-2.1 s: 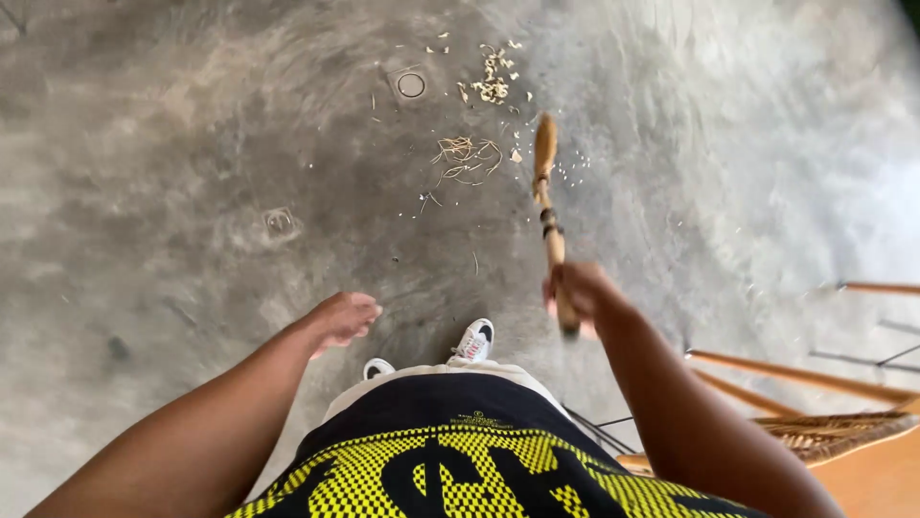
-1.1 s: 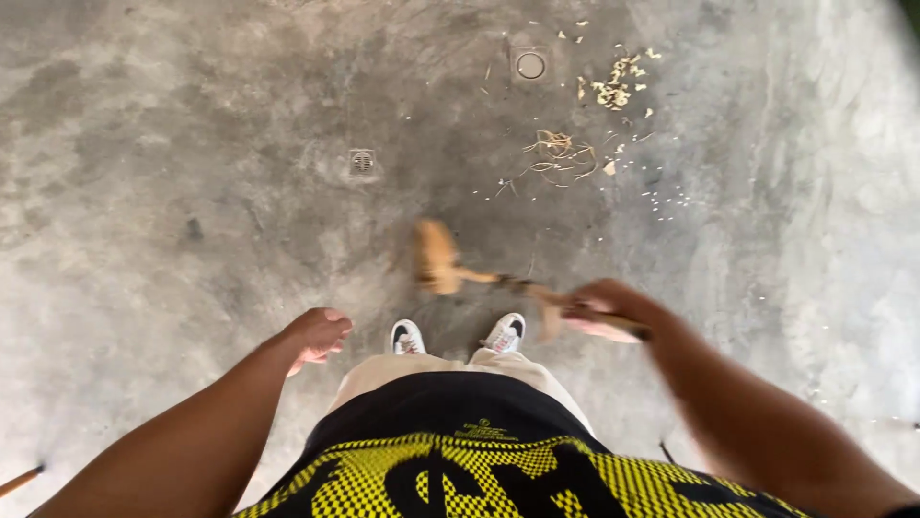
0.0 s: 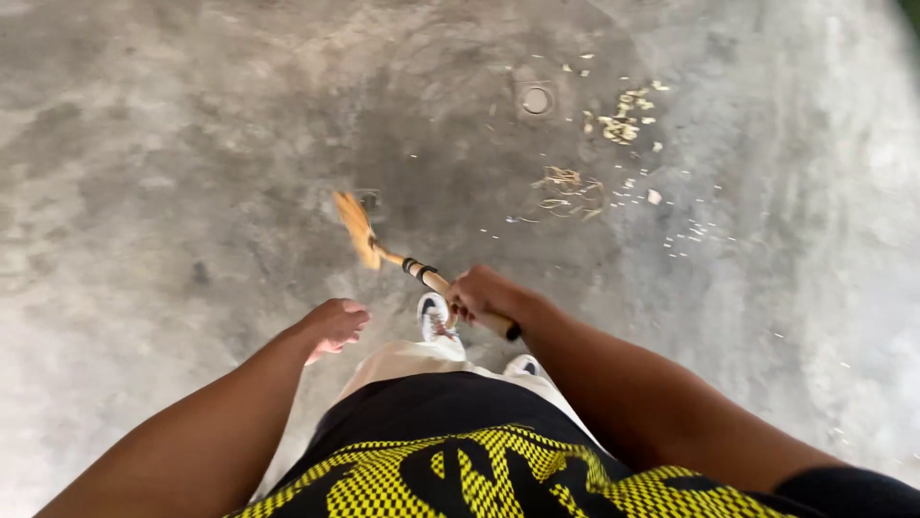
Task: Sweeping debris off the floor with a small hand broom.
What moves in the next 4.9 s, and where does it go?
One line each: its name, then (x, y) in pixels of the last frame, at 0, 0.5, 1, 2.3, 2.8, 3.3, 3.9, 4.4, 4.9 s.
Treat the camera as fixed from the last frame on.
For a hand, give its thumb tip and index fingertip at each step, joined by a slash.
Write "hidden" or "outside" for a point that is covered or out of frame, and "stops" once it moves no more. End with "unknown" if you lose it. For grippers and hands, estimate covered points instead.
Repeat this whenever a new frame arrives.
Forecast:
wooden-handled straw broom: (414, 268) (621, 213) (451, 140) (729, 175) (782, 140) (711, 31) outside outside outside
left hand: (371, 316)/(372, 321) (324, 280)/(327, 286) (354, 229)/(357, 239) (522, 61)/(508, 70) (475, 61)/(464, 72) outside/(436, 16) outside outside outside
right hand: (460, 297)/(466, 310) (639, 238)/(636, 247) (486, 198)/(494, 204) (785, 208)/(770, 218) (801, 182)/(794, 192) (691, 73)/(690, 79) outside (626, 19)/(621, 22) outside

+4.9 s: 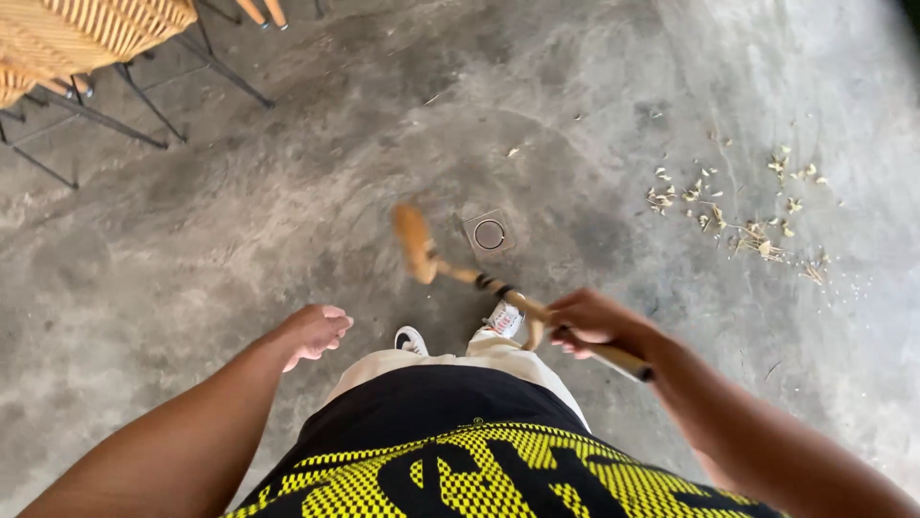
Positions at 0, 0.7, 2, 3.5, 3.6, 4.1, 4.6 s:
wooden-handled straw broom: (489, 283) (634, 226) (494, 69) (620, 59) (649, 66) (724, 116) (912, 176)
pile of pale debris scraps: (747, 219) (747, 219) (747, 219) (747, 219) (747, 219) (747, 219) outside
left hand: (350, 320)/(347, 332) (406, 261)/(402, 264) (308, 92)/(312, 107) (334, 71)/(335, 87) (368, 40)/(368, 53) (568, 10)/(554, 20) outside/(656, 3)
right hand: (552, 319)/(540, 321) (664, 284)/(658, 285) (536, 95)/(534, 109) (637, 79)/(630, 87) (648, 100)/(643, 109) (768, 153)/(755, 161) (900, 213)/(893, 225)

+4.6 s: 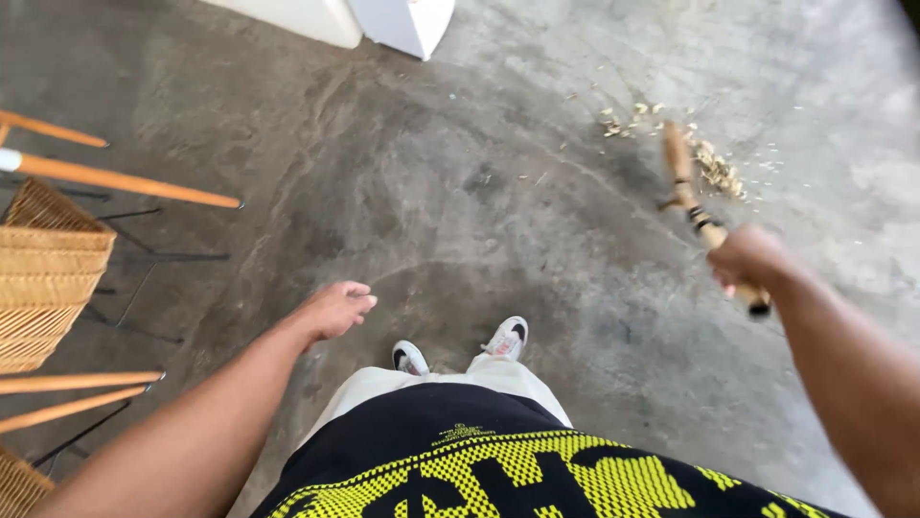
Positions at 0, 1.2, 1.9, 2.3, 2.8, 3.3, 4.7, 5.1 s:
wooden-handled straw broom: (697, 217) (404, 148) (456, 38) (382, 19) (724, 8) outside outside outside
pile of pale debris scraps: (704, 158) (708, 119) (708, 119) (708, 119) (717, 108) (696, 197) stops
left hand: (373, 300)/(367, 290) (318, 177)/(321, 185) (299, 175)/(302, 185) (301, 148)/(301, 164) (371, 45)/(370, 58) outside outside outside
right hand: (716, 261)/(720, 274) (452, 170)/(447, 174) (488, 69)/(490, 81) (414, 31)/(411, 39) (728, 48)/(723, 46) outside outside outside

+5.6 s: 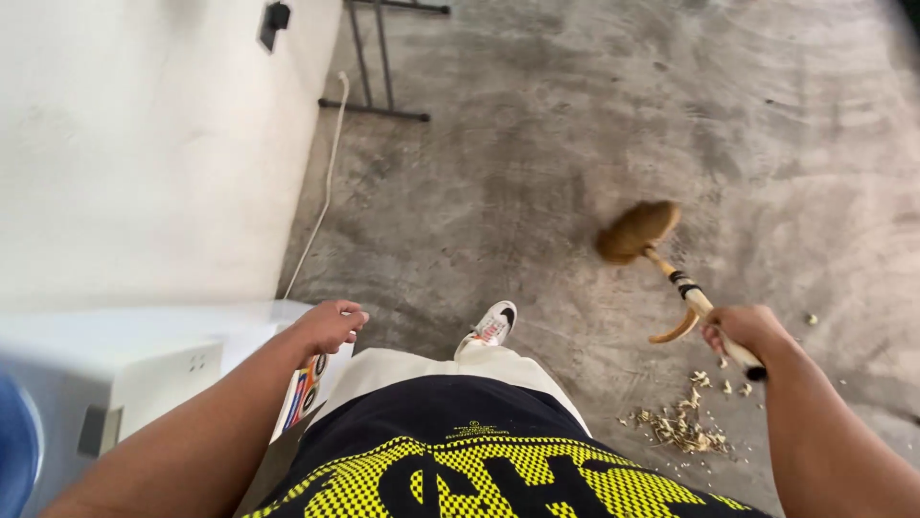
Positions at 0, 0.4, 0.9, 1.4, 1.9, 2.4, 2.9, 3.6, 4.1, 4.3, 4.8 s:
wooden-handled straw broom: (681, 281) (602, 156) (625, 100) (780, 54) (827, 3) outside (777, 281) (723, 420) outside (870, 375) (877, 262)
pile of pale debris scraps: (683, 423) (683, 423) (683, 423) (683, 423) (683, 423) (683, 423) (683, 423) (683, 423) outside (912, 330) (912, 330)
left hand: (365, 316)/(363, 314) (402, 235)/(398, 240) (436, 90)/(430, 98) (485, 59)/(476, 68) (654, 3)/(630, 10) (755, 2)/(728, 9) (770, 41)/(751, 48) (903, 156)/(881, 158) outside/(902, 143) outside/(918, 137) outside
right hand: (701, 316)/(697, 328) (606, 212)/(604, 214) (653, 136)/(642, 148) (763, 99)/(751, 107) (844, 34)/(828, 40) outside/(916, 237) (699, 266)/(693, 278) (737, 402)/(735, 409) (893, 356)/(890, 350) (816, 350)/(815, 342) (898, 264)/(904, 269)

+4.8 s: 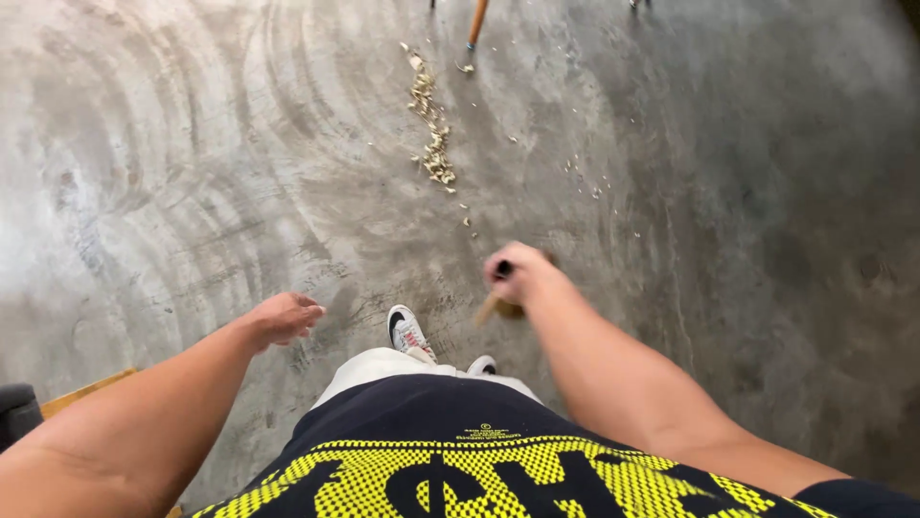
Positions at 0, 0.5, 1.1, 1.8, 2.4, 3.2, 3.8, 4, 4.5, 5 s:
wooden-handled straw broom: (515, 279) (535, 210) (725, 226) (737, 149) (688, 85) outside outside outside outside outside
left hand: (322, 308)/(320, 309) (352, 286)/(348, 288) (464, 247)/(448, 249) (517, 222)/(496, 224) (505, 139)/(486, 145) (495, 110)/(478, 126) (583, 11)/(558, 29) (577, 29)/(553, 48) (546, 59)/(525, 77) (488, 78)/(475, 95)
right hand: (502, 258)/(511, 259) (562, 264)/(559, 266) (706, 214)/(715, 216) (748, 213)/(740, 214) (677, 110)/(679, 110) outside outside outside outside outside

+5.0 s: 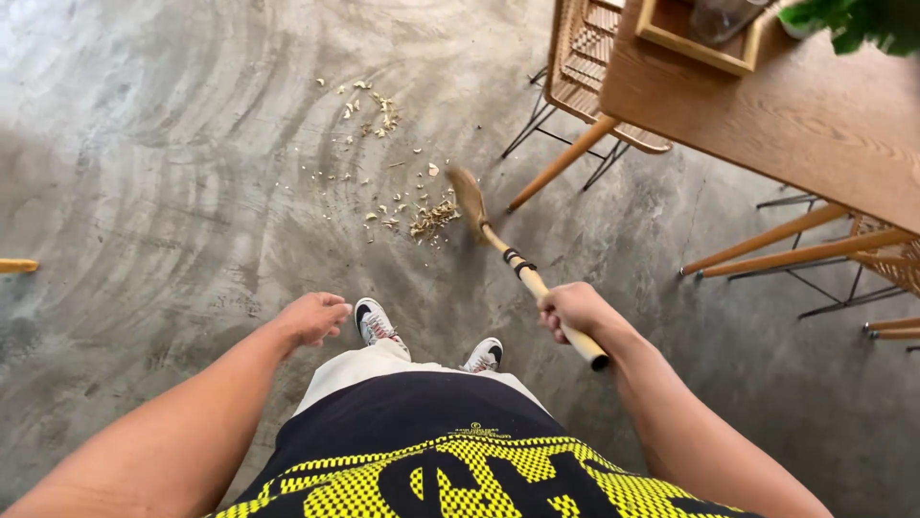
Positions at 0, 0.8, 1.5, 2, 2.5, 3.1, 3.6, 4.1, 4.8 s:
wooden-handled straw broom: (516, 260) (475, 188) (509, 272) (749, 271) (729, 203) (691, 317) (639, 368) (449, 262) (479, 222)
left hand: (348, 311)/(344, 308) (229, 287)/(232, 291) (314, 269)/(314, 272) (460, 260)/(447, 259) (519, 277)/(494, 268) (516, 289)/(497, 278) (368, 332)/(364, 324) (308, 352)/(309, 350) (307, 331)/(308, 334)
right hand: (539, 305)/(541, 311) (496, 229)/(496, 239) (541, 364)/(544, 374) (726, 318)/(718, 319) (700, 234)/(695, 238) (703, 368)/(703, 373) (627, 408)/(626, 410) (443, 264)/(443, 266) (542, 250)/(545, 264)

